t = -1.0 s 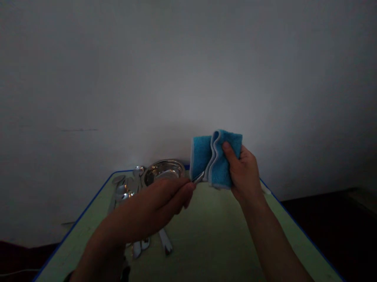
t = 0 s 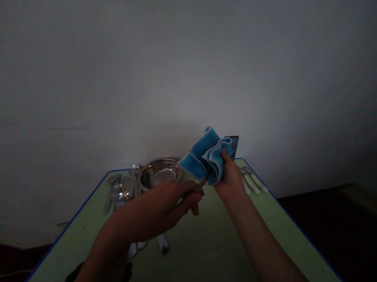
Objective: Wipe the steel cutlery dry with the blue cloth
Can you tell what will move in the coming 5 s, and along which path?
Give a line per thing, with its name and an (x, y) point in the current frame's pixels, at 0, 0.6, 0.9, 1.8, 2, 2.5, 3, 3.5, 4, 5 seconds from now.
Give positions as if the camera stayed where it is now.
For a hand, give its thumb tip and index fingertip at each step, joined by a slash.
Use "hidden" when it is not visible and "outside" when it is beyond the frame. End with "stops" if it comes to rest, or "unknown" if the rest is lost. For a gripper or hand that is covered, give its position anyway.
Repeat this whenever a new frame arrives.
blue cloth: (207, 157) (203, 164) (196, 201) (201, 200) (205, 172) (197, 160) (207, 190) (202, 167) (209, 183) (215, 199)
steel spoon: (204, 182) (209, 152) (209, 156) (209, 166) (209, 168) (200, 160) (185, 183) (187, 178) (189, 172) (185, 190)
left hand: (198, 197)/(199, 210) (186, 172)/(173, 185) (177, 162)/(172, 174) (194, 168)/(188, 182) (185, 161)/(181, 181) (189, 185)/(187, 195) (174, 189)/(171, 203) (191, 174)/(182, 195) (176, 184)/(167, 203) (174, 194)/(171, 210)
right hand: (221, 147)/(215, 146) (213, 146)/(206, 150) (191, 180)/(195, 187) (194, 180)/(194, 185) (206, 156)/(205, 162) (209, 149)/(209, 146) (201, 166)/(204, 173) (214, 152)/(206, 152) (210, 165)/(207, 163) (201, 182)/(203, 181)

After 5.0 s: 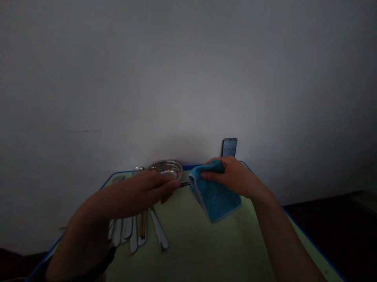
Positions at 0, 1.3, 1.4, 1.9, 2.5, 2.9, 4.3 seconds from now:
blue cloth: (215, 193) (216, 196) (215, 188) (211, 187) (219, 202) (220, 197) (208, 206)
steel spoon: (187, 183) (188, 178) (190, 172) (187, 170) (186, 182) (192, 182) hidden
left hand: (176, 186)/(173, 202) (184, 180)/(173, 193) (186, 175)/(174, 188) (179, 174)/(170, 187) (182, 170)/(176, 190) (179, 181)/(174, 196) (192, 184)/(188, 193)
right hand: (201, 176)/(204, 176) (205, 177)/(200, 172) (208, 166)/(204, 162) (207, 166)/(204, 172) (206, 190)/(206, 189) (207, 189)/(209, 188) (196, 196)/(197, 192)

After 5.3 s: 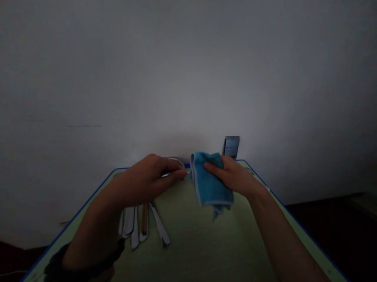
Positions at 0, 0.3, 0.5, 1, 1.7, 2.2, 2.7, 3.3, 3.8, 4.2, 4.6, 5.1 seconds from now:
blue cloth: (210, 182) (218, 194) (216, 193) (208, 173) (213, 196) (216, 194) (216, 201) (212, 195) (213, 202) (210, 205) (222, 198) (216, 190)
steel spoon: (189, 172) (189, 177) (188, 177) (187, 177) (185, 177) (186, 181) (187, 184) (189, 178) (191, 179) (193, 181) (195, 182) (189, 175)
left hand: (187, 174)/(181, 186) (190, 180)/(186, 188) (189, 179)/(185, 188) (190, 171)/(185, 178) (186, 170)/(174, 184) (191, 168)/(178, 184) (197, 186)/(184, 194) (193, 182)/(182, 184) (194, 183)/(182, 192) (195, 181)/(183, 191) (191, 179)/(186, 186) (184, 177)/(179, 186)
right hand: (205, 164)/(206, 172) (205, 179)/(208, 181) (202, 176)/(212, 182) (205, 156)/(205, 168) (204, 182)/(197, 175) (202, 181)/(204, 183) (200, 195)/(202, 182) (203, 184)/(200, 174) (209, 192)/(202, 190) (199, 191)/(195, 190) (214, 184)/(213, 186) (209, 177)/(206, 176)

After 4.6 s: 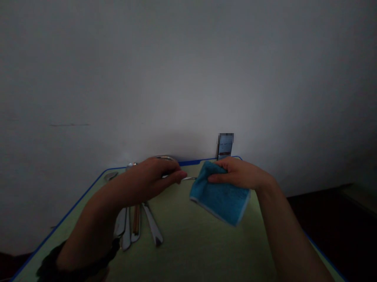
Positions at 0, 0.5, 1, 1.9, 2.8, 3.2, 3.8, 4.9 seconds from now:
blue cloth: (219, 194) (213, 186) (202, 167) (204, 166) (203, 199) (199, 207) (209, 165) (210, 189)
steel spoon: (190, 179) (184, 172) (177, 160) (178, 162) (182, 180) (181, 183) hidden (182, 179)
left hand: (186, 175)/(180, 184) (178, 174)/(173, 184) (172, 162)/(166, 171) (173, 162)/(165, 176) (173, 182)/(170, 197) (177, 184)/(176, 194) (183, 164)/(171, 183) (182, 178)/(169, 196)
right hand: (210, 180)/(209, 182) (205, 173)/(202, 172) (202, 153)/(198, 152) (204, 153)/(205, 164) (197, 190)/(204, 193) (197, 192)/(195, 192) (206, 153)/(211, 158) (207, 170)/(201, 164)

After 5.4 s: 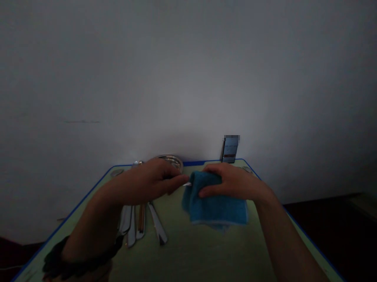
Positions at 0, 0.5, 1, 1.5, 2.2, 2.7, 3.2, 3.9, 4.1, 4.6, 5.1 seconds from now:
blue cloth: (214, 203) (217, 192) (216, 191) (219, 196) (219, 190) (206, 200) (206, 202) (218, 199) (218, 196) (220, 190) (211, 195)
steel spoon: (188, 184) (192, 180) (193, 180) (194, 180) (190, 174) hidden hidden (192, 180) (190, 176) (192, 174) (190, 179)
left hand: (190, 179)/(171, 197) (187, 177)/(172, 197) (191, 184)/(181, 197) (191, 180)/(187, 188) (175, 173)/(174, 183) (197, 180)/(194, 190) (192, 183)/(186, 194) (182, 177)/(178, 187) (177, 171)/(168, 184) (182, 172)/(172, 185) (189, 177)/(185, 187)
right hand: (200, 196)/(200, 185) (211, 183)/(204, 179) (206, 183)/(203, 177) (205, 188)/(203, 188) (208, 181)/(209, 181) (198, 191)/(198, 192) (197, 194)/(198, 194) (207, 192)/(209, 189) (208, 187)/(209, 188) (211, 177)/(212, 180) (202, 188)/(202, 184)

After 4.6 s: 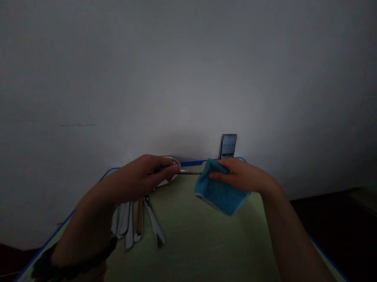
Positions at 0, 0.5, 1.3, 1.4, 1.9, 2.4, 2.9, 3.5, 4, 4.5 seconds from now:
blue cloth: (220, 189) (211, 193) (217, 150) (215, 151) (214, 169) (216, 163) (217, 163) (214, 175) (219, 168) (218, 181)
steel spoon: (191, 172) (189, 178) (202, 166) (202, 167) (191, 158) (191, 159) (193, 157) (188, 166) (198, 167) (189, 163)
left hand: (180, 170)/(171, 184) (188, 176)/(184, 187) (203, 172)/(202, 177) (205, 173)/(204, 178) (177, 162)/(168, 178) (179, 163)/(176, 171) (180, 168)/(179, 176) (187, 167)/(186, 179) (194, 170)/(193, 181) (180, 158)/(173, 173)
right hand: (211, 176)/(212, 179) (201, 186)/(202, 182) (225, 137)/(217, 140) (222, 139)/(217, 139) (213, 159)/(207, 150) (216, 160)/(212, 145) (223, 145)/(214, 144) (209, 145)/(223, 164) (226, 135)/(235, 157) (210, 157)/(219, 169)

